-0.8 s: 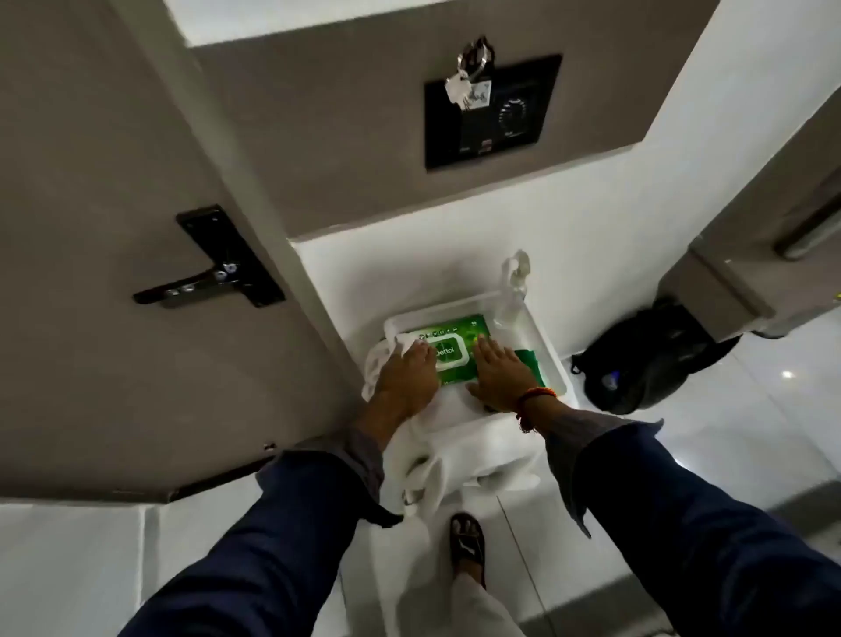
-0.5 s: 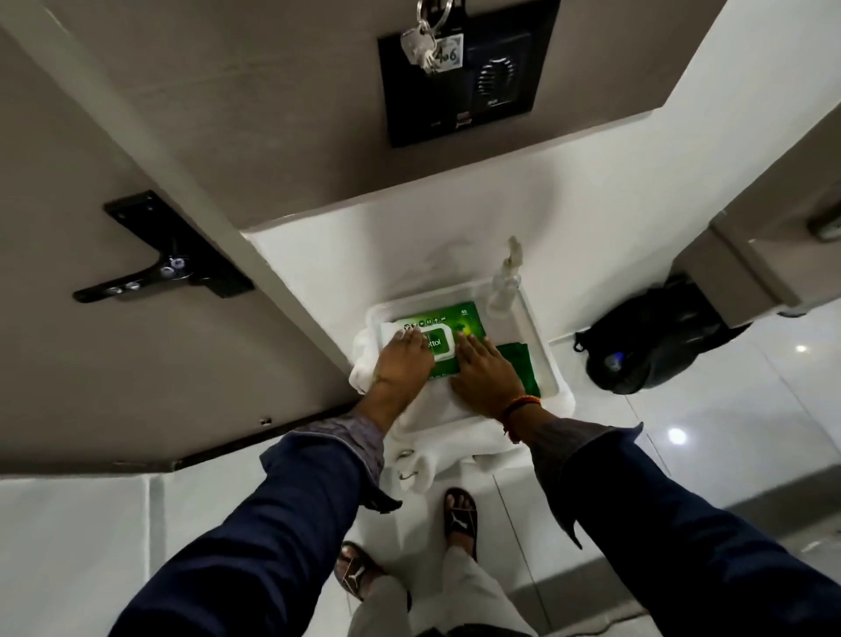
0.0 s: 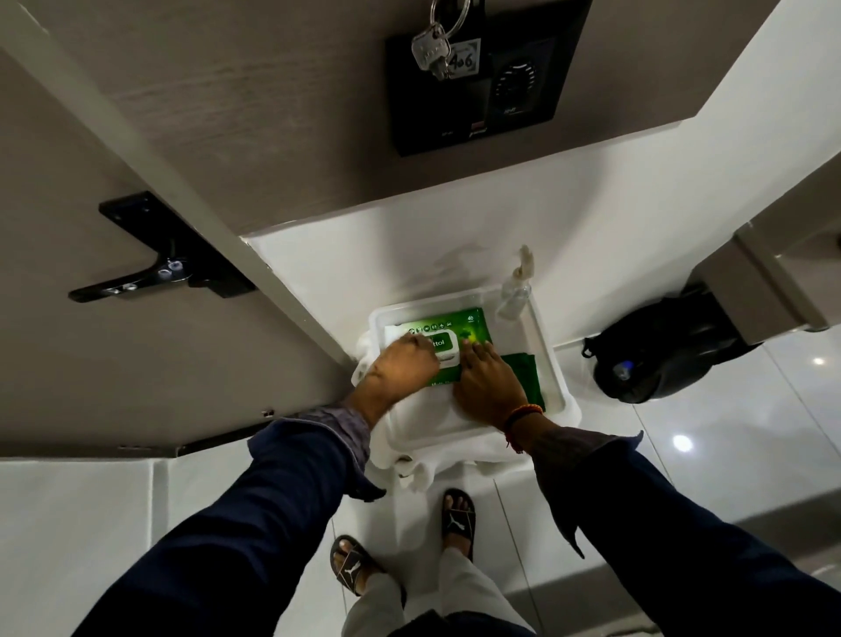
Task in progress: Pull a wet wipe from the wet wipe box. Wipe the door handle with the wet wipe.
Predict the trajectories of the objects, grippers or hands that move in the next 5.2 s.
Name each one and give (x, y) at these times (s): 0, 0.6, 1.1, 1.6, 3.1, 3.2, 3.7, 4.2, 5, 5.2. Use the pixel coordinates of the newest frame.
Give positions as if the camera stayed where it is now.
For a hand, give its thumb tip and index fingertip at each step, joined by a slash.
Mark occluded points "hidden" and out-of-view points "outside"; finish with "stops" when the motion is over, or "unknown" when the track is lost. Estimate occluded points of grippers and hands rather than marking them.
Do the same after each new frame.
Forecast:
white wet wipe: hidden hidden (435, 374) (418, 342) (52, 341) (77, 347) (94, 348) (103, 295) (90, 282) (134, 276)
left hand: (423, 354)/(425, 346) (425, 311)/(410, 334) (411, 361)/(413, 359) (400, 340)/(402, 333) outside/(1, 337) outside/(7, 340) outside/(17, 310) (134, 324)/(108, 282) (152, 269)/(142, 270) (132, 294)/(153, 266)
right hand: (460, 375)/(460, 346) (457, 356)/(452, 349) (462, 373)/(447, 363) (439, 349)/(440, 348) (107, 316)/(77, 338) (125, 311)/(107, 325) (143, 307)/(147, 315) (135, 265)/(145, 266) (183, 171)/(110, 70) (178, 169)/(100, 70)

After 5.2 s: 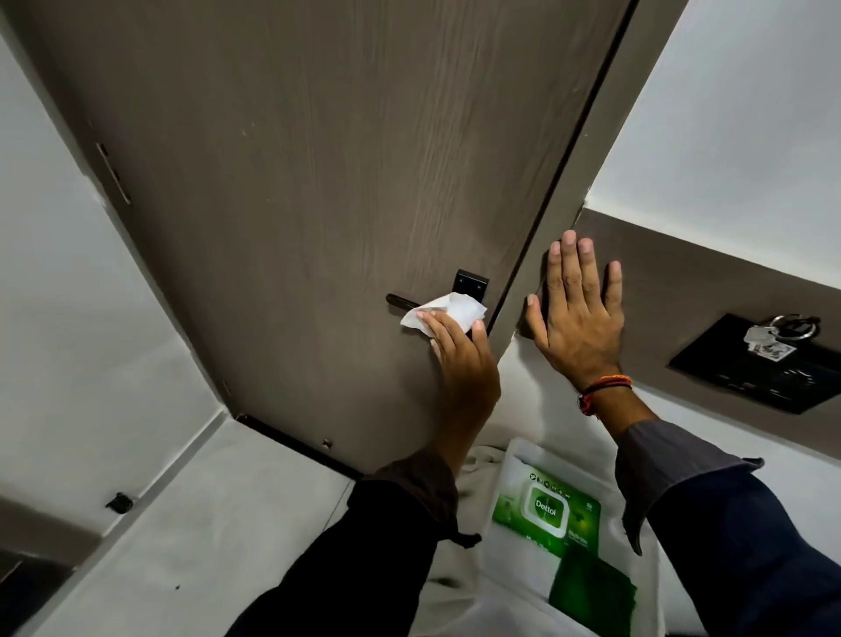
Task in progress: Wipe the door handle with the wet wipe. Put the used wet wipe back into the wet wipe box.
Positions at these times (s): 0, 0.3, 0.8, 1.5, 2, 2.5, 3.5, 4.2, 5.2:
white wet wipe: (444, 314) (413, 298) (409, 294) (458, 310) (462, 311) (403, 300) (417, 306) (444, 318) (559, 507)
left hand: (449, 326)/(445, 313) (436, 309)/(406, 302) (444, 305)/(399, 300) (451, 356)/(470, 320) (456, 362)/(473, 329) (404, 324)/(393, 294) (421, 342)/(408, 300) (429, 347)/(434, 317) (544, 475)/(562, 459)
right hand: (538, 289)/(568, 240) (537, 288)/(567, 242) (535, 290)/(563, 244) (535, 289)/(561, 246) (536, 289)/(566, 246) (535, 290)/(565, 246) (533, 291)/(563, 246) (446, 329)/(440, 332) (567, 514)/(587, 490)

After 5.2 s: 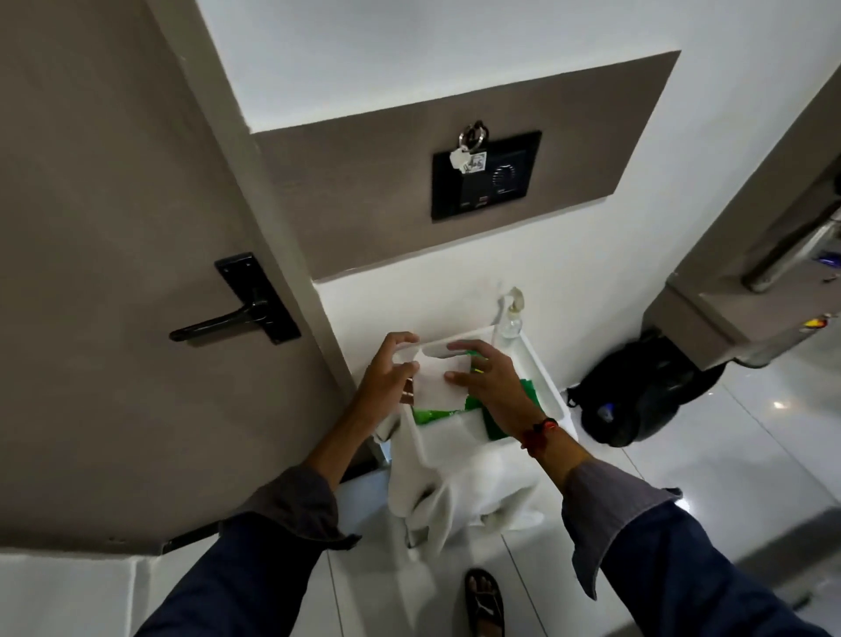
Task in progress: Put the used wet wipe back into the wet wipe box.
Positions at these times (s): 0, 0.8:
left hand: (415, 368)/(419, 346) (425, 414)/(424, 419)
right hand: (448, 380)/(450, 352) (465, 409)/(474, 405)

